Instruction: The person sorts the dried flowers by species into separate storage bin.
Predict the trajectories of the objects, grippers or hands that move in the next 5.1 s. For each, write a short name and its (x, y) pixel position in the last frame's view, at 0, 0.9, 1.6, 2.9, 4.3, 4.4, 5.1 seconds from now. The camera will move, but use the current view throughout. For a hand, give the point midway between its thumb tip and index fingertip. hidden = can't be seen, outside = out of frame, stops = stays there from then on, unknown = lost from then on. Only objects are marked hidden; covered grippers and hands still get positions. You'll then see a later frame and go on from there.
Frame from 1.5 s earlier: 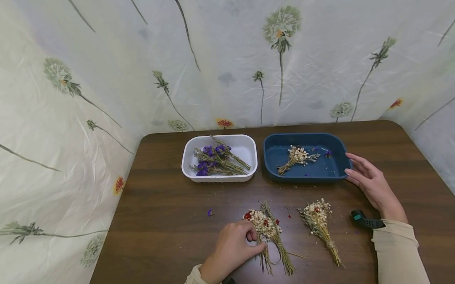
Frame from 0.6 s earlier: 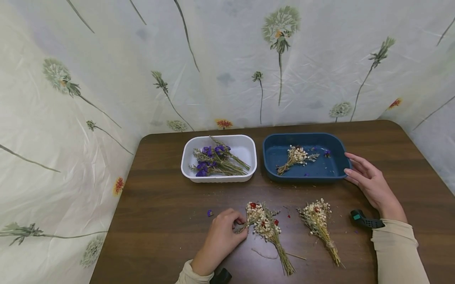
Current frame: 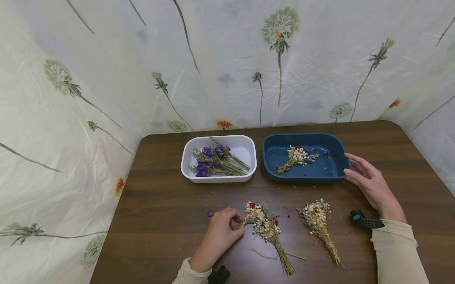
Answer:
dried bouquet of white and red flowers: (250, 216) (246, 213) (244, 210) (259, 177) (296, 152) (297, 150) (301, 156)
left hand: (251, 222) (247, 217) (247, 214) (259, 183) (297, 151) (298, 151) (303, 155)

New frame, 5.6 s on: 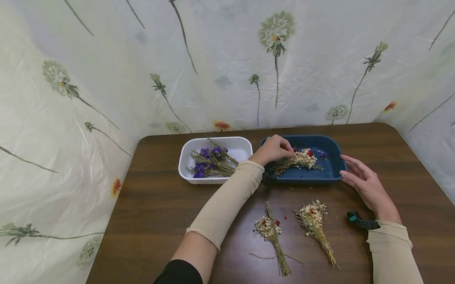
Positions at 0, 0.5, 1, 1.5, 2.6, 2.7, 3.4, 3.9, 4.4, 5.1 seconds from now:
dried bouquet of white and red flowers with green stems: (273, 237) (273, 237) (273, 237) (273, 237) (267, 231) (266, 231) (259, 223) (258, 220) (260, 220) (265, 208)
left hand: (300, 155) (293, 152) (293, 179) (301, 229) (286, 254) (283, 252) (264, 229) (261, 219) (264, 221) (268, 209)

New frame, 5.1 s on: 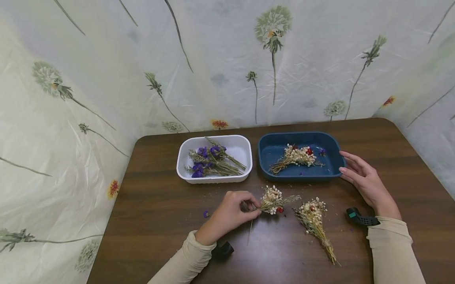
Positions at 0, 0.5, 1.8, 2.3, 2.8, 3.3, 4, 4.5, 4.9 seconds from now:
dried bouquet of white and red flowers with green stems: (264, 207) (271, 184) (285, 155) stops
left hand: (268, 207) (273, 186) (288, 154) (291, 153) (289, 155) (290, 154) (299, 161) (319, 195) (333, 228)

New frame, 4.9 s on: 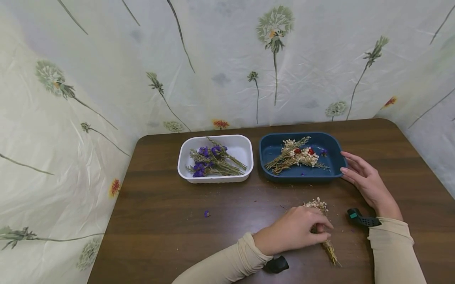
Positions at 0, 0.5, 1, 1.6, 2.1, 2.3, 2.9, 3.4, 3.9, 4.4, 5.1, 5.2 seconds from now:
dried bouquet of white flowers with yellow stems: (318, 215) (314, 221) (308, 218) (297, 208) (296, 204) (297, 203) (298, 202) (300, 198) (301, 181) (302, 156) stops
left hand: (334, 228) (336, 248) (317, 240) (293, 218) (292, 204) (295, 204) (295, 203) (296, 198) (298, 183) (299, 159) (305, 154) (305, 156)

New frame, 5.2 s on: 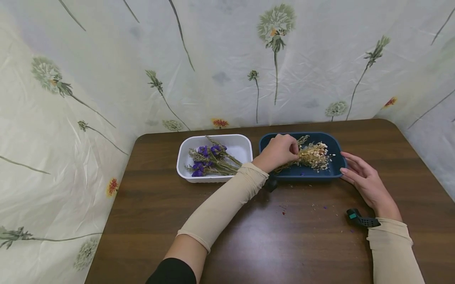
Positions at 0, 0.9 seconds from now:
left hand: (305, 156) (302, 165)

